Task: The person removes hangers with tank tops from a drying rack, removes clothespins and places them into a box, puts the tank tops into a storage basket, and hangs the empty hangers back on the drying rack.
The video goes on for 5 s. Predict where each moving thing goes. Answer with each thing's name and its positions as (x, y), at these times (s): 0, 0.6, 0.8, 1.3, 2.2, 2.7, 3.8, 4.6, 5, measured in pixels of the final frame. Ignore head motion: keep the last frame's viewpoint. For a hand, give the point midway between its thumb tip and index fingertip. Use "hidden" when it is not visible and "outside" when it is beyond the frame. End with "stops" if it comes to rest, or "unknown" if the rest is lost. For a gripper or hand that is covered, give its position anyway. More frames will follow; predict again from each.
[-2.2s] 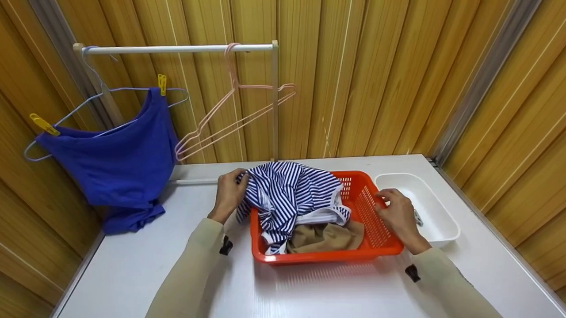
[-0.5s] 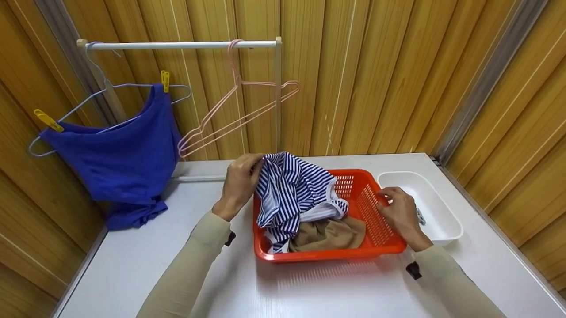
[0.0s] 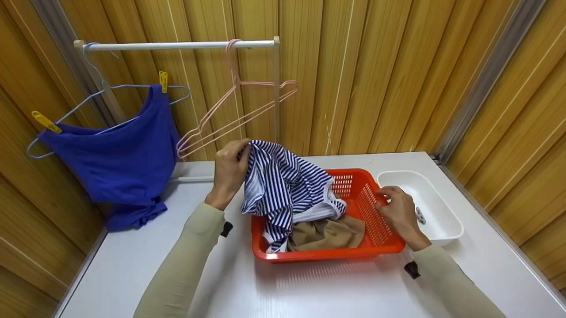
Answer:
blue and white striped tank top: (285, 185) (304, 196) (301, 194) (303, 202) (300, 211) (300, 213) (296, 211) stops
left hand: (257, 146) (308, 199) (309, 218) (304, 210) (301, 215) (298, 217) (223, 179) (99, 144) (68, 136)

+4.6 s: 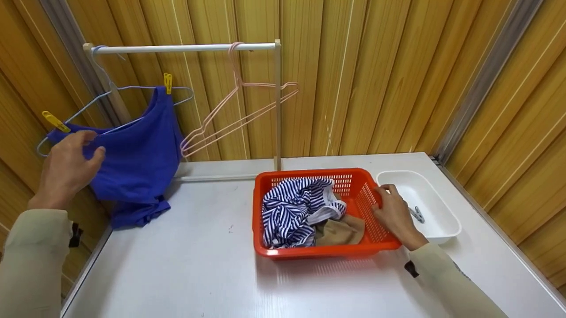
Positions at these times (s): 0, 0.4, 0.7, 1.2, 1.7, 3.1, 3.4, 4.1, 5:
blue tank top: (130, 162) (130, 162) (129, 162) (132, 164) (136, 165) (135, 155) (135, 157) (151, 182) (165, 203)
light blue wire hanger: (116, 93) (116, 93) (115, 92) (118, 93) (123, 93) (111, 81) (108, 84) (136, 121) (162, 156)
yellow clothespin: (168, 83) (168, 83) (168, 83) (169, 82) (170, 82) (159, 64) (156, 67) (181, 102) (203, 138)
yellow clothespin: (56, 122) (56, 122) (56, 122) (63, 127) (71, 126) (60, 124) (56, 129) (83, 168) (108, 199)
left hand: (106, 144) (76, 136) (70, 138) (73, 136) (90, 136) (86, 133) (83, 140) (105, 171) (128, 204)

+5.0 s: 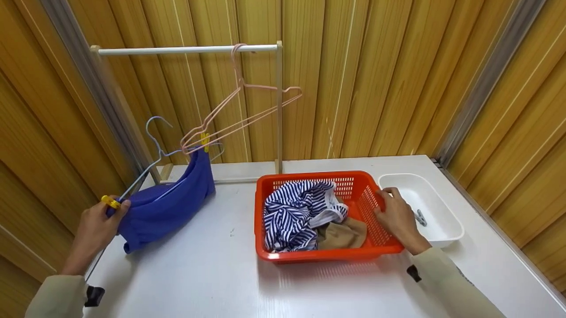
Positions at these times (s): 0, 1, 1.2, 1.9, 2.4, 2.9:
blue tank top: (166, 206) (179, 206) (184, 205) (223, 204) (237, 194) hidden
light blue wire hanger: (164, 159) (195, 167) (202, 164) (236, 149) (258, 137) hidden
yellow clothespin: (205, 141) (241, 149) (247, 146) (285, 132) (302, 122) hidden
yellow clothespin: (111, 202) (139, 210) (147, 207) (178, 188) (201, 172) hidden
left hand: (130, 207) (161, 213) (168, 209) (200, 191) (220, 178) unknown

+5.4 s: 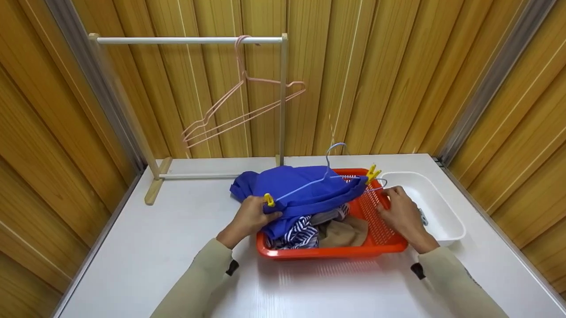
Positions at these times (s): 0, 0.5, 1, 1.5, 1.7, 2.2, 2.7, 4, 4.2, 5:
yellow clothespin: (372, 174) (372, 173) (372, 175) (371, 177) (374, 176) (376, 176) (402, 161) (402, 215) stops
right hand: (386, 201) (387, 173) (377, 174) (381, 175) (384, 174) (387, 173) (407, 161) (403, 202) (403, 194) (367, 180)

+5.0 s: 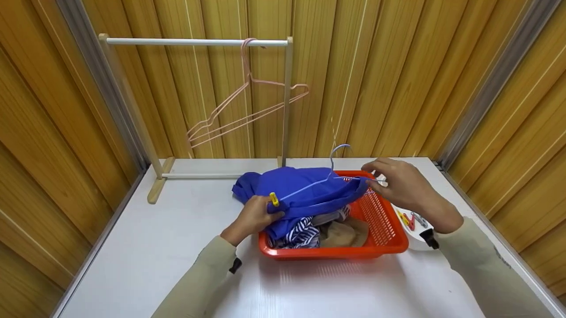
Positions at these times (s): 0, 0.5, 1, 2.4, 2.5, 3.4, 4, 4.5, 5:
blue tank top: (300, 191) (294, 190) (284, 183) (271, 187) (273, 187) (299, 190) stops
yellow clothespin: (274, 199) (274, 199) (275, 198) (279, 184) (282, 182) (364, 166) (406, 177) (405, 198) (406, 217)
right hand: (369, 180) (314, 185) (277, 201) (281, 192) (282, 190) (362, 171) (404, 176) (403, 198) (402, 207)

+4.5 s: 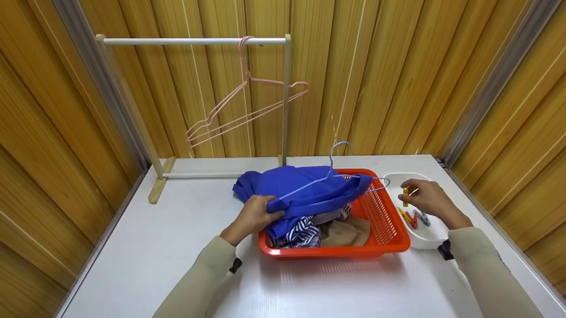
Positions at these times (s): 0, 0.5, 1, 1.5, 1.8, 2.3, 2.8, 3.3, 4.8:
yellow clothespin: (406, 196) (408, 216) stops
left hand: (287, 214) (286, 214) (286, 215) (286, 215) (285, 215) (284, 210) (263, 215) (261, 219) (259, 222)
right hand: (405, 196) (403, 205) (387, 182) (364, 181) (364, 181) (368, 182) (370, 182) (380, 185) (392, 184)

